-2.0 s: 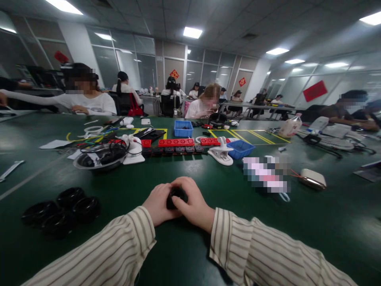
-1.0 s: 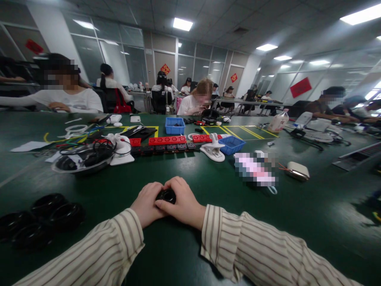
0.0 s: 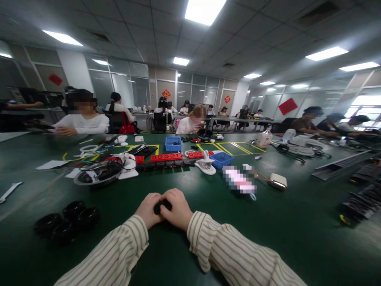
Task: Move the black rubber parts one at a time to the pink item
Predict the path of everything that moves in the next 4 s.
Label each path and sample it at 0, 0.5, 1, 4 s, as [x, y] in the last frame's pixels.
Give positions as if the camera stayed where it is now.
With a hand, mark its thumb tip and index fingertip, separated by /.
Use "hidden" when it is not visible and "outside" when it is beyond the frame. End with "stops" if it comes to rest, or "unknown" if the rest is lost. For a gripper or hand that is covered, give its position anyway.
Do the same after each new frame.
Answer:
left hand: [162, 213]/[165, 203] [165, 216]/[163, 205] [166, 217]/[164, 203] [173, 220]/[167, 195]
right hand: [162, 207]/[160, 203] [159, 205]/[164, 198] [164, 206]/[158, 204] [115, 184]/[117, 181]

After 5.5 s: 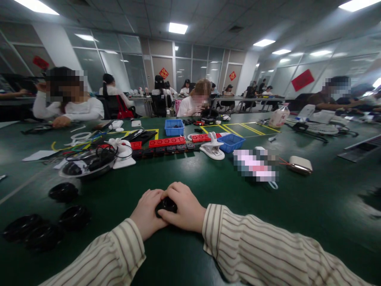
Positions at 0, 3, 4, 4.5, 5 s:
black rubber ring: [167, 205] hidden hidden [175, 202] [166, 206]
black rubber ring: [74, 218] [57, 235] [73, 220] [80, 213] [80, 213]
right hand: [161, 213]/[162, 202] [7, 246]/[33, 223] [33, 253]/[31, 243] [151, 178]/[160, 176] [167, 204]/[162, 202]

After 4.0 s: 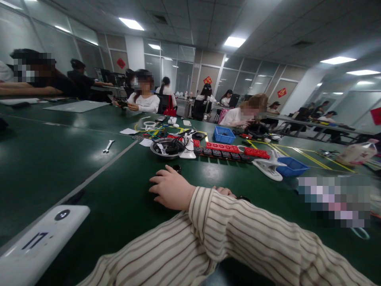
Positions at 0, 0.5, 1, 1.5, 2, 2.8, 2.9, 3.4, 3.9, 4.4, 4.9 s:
black rubber ring: hidden [242, 204] [237, 206] [242, 209] [244, 211] [241, 205] [240, 205] [240, 208] [240, 209] [261, 197] [275, 201]
black rubber ring: hidden [238, 210] [240, 212] [242, 214] [244, 216] [241, 213] [240, 213] [238, 212] [238, 214] [236, 209] [237, 209]
right hand: [153, 200]/[149, 193] [236, 176]/[238, 177] [246, 205]/[239, 201] [241, 216]/[242, 201] [247, 223]/[243, 199] [237, 212]/[241, 198] [236, 211]/[240, 201] [238, 218]/[240, 200] [245, 220]/[241, 200] [255, 199]/[254, 186] [271, 199]/[280, 200]

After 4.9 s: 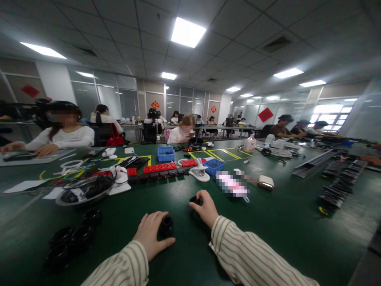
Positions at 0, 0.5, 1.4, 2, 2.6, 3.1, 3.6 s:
black rubber ring: [196, 202] [201, 207] [201, 207] [198, 208] [273, 244] [265, 201] [251, 207]
black rubber ring: [166, 226] [156, 238] [249, 221] [246, 213] stops
left hand: [171, 237]/[168, 214] [166, 248]/[156, 214] [158, 242]/[151, 219] unknown
right hand: [193, 202]/[198, 200] [159, 231]/[155, 221] [242, 220]/[243, 219] [196, 226]/[197, 205] [266, 245]/[263, 229] [259, 198]/[266, 194] [245, 208]/[248, 205]

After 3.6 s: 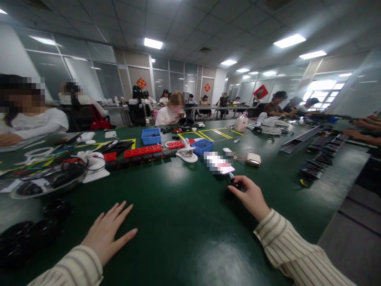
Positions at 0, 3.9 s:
black rubber ring: [58, 211] [132, 182]
right hand: [230, 186]/[233, 183] [129, 180]/[133, 177]

